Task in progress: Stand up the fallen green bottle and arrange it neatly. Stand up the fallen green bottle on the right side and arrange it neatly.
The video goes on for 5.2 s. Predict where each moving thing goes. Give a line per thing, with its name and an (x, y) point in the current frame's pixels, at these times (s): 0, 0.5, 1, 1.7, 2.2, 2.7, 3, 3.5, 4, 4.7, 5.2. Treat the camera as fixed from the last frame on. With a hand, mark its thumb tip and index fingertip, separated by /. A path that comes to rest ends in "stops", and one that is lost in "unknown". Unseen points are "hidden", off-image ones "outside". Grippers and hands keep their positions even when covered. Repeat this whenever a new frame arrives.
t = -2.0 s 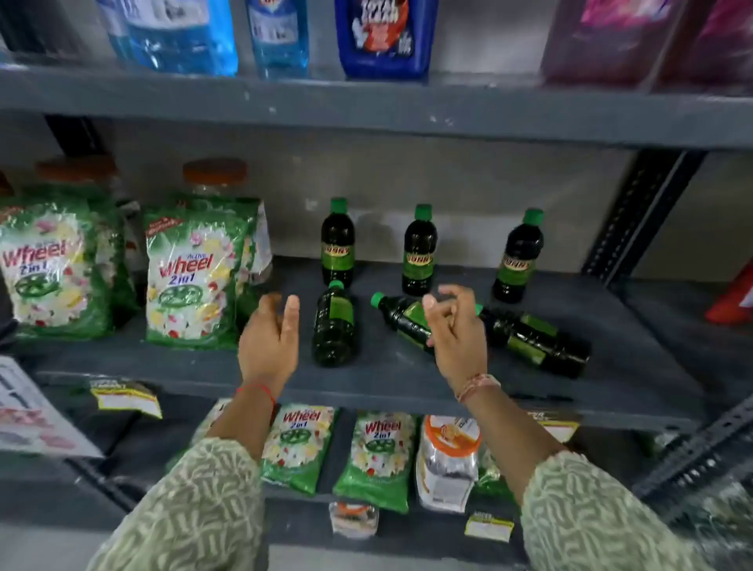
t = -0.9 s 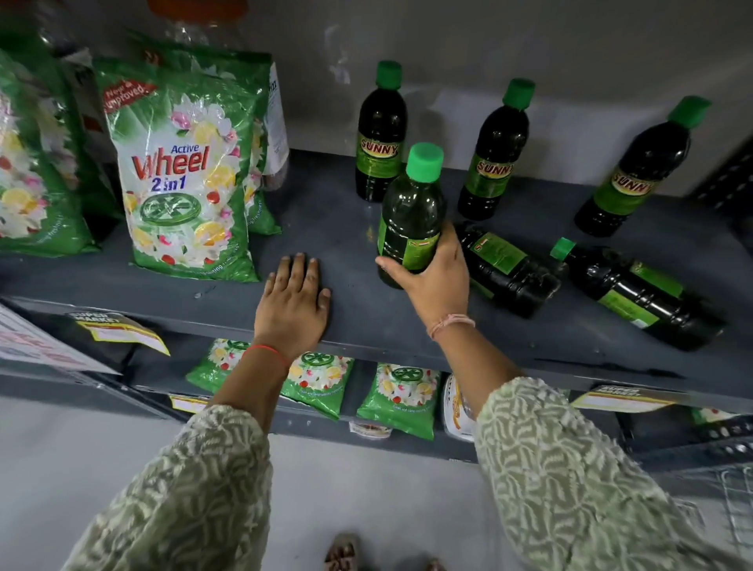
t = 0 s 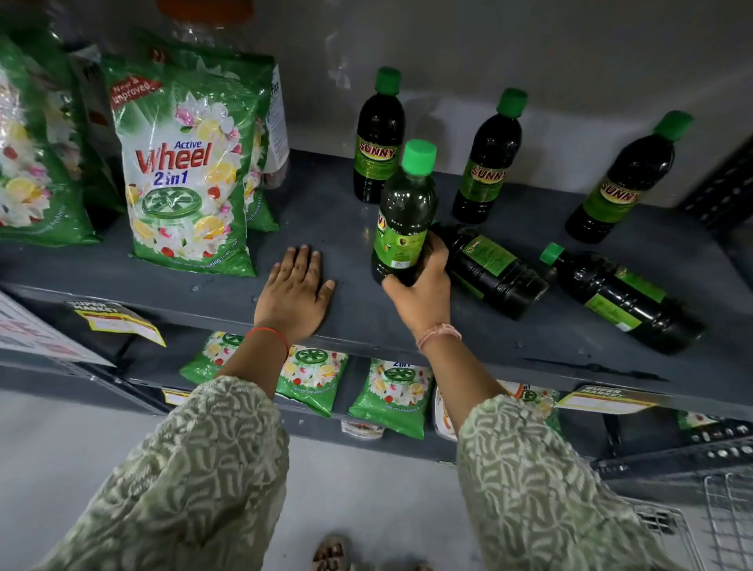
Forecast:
dark Sunny bottle with green cap: (404, 218) (401, 218) (401, 216) (415, 260) (413, 272) stops
dark Sunny bottle with green cap: (488, 266) (488, 266) (488, 266) (488, 266) (488, 266) (485, 223) (495, 237) (494, 237) (488, 230) (496, 271) (498, 285)
left hand: (329, 278)/(314, 247) (333, 279)/(314, 246) (333, 279)/(314, 246) (333, 279)/(314, 247) (331, 278)/(316, 248) (349, 279)/(337, 248) (349, 280)/(337, 249) (350, 279)/(337, 249) (349, 279)/(336, 249) (350, 284)/(341, 255) (355, 295)/(350, 263)
right hand: (382, 274)/(426, 234) (378, 271)/(423, 234) (378, 282)/(419, 239) (391, 320)/(422, 287) (431, 305)/(498, 262) (449, 252)/(499, 239) (457, 275)/(504, 245) (474, 295)/(508, 257) (474, 288)/(492, 257) (459, 329)/(483, 305) (521, 320)/(605, 278)

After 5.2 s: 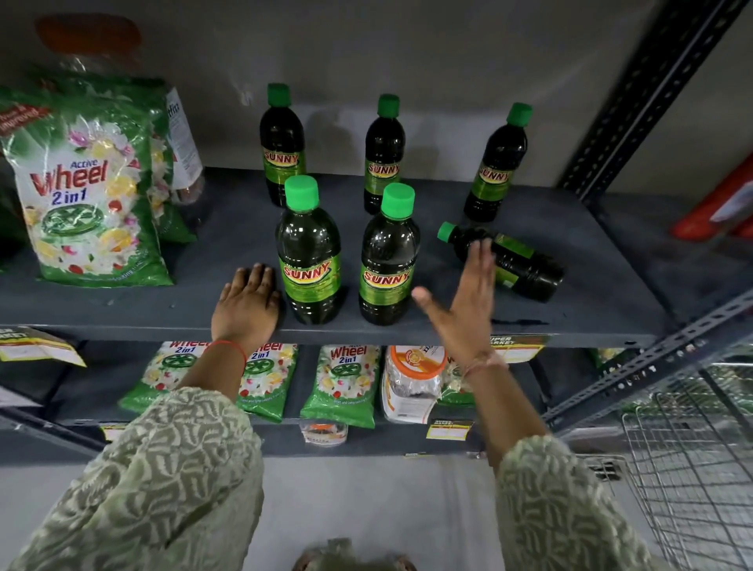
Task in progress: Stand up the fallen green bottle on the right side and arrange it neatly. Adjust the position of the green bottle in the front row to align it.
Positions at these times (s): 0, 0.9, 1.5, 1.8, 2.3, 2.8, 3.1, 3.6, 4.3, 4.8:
dark Sunny bottle with green cap: (388, 257) (388, 257) (388, 257) (388, 257) (388, 257) (388, 257) (388, 257) (385, 262) (414, 258) (419, 257)
dark Sunny bottle with green cap: (507, 261) (465, 215) (468, 214) (463, 214) (460, 215) (467, 257) (466, 259) (465, 261) (549, 264) (553, 265)
left hand: (273, 289)/(267, 262) (267, 292)/(265, 264) (269, 290)/(264, 261) (269, 291)/(265, 262) (269, 290)/(265, 261) (272, 289)/(265, 263) (263, 283)/(257, 269) (411, 324)/(366, 287) (431, 314)/(399, 290) (355, 311)/(267, 295)
right hand: (411, 285)/(476, 242) (431, 242)/(475, 224) (443, 258)/(463, 234) (442, 268)/(475, 242) (426, 269)/(464, 244) (430, 311)/(464, 289) (431, 315)/(465, 288) (433, 316)/(468, 285) (509, 317)/(537, 294) (402, 326)/(447, 270)

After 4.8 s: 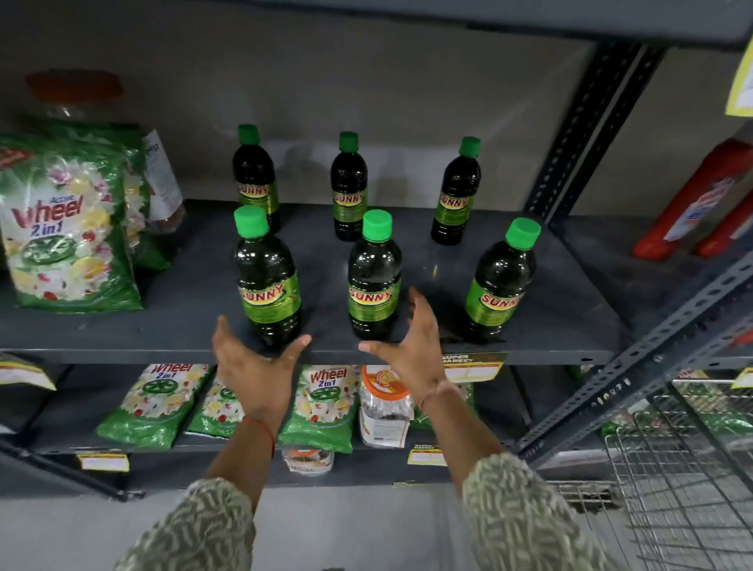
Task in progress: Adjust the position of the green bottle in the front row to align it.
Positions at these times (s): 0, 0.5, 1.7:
dark Sunny bottle with green cap: (266, 280) (247, 281) (210, 278)
dark Sunny bottle with green cap: (374, 279) (363, 278) (356, 282)
left hand: (310, 330)/(229, 317) (277, 332)/(239, 310) (240, 334)/(206, 306)
right hand: (357, 345)/(403, 291) (338, 334)/(374, 297) (330, 339)/(365, 303)

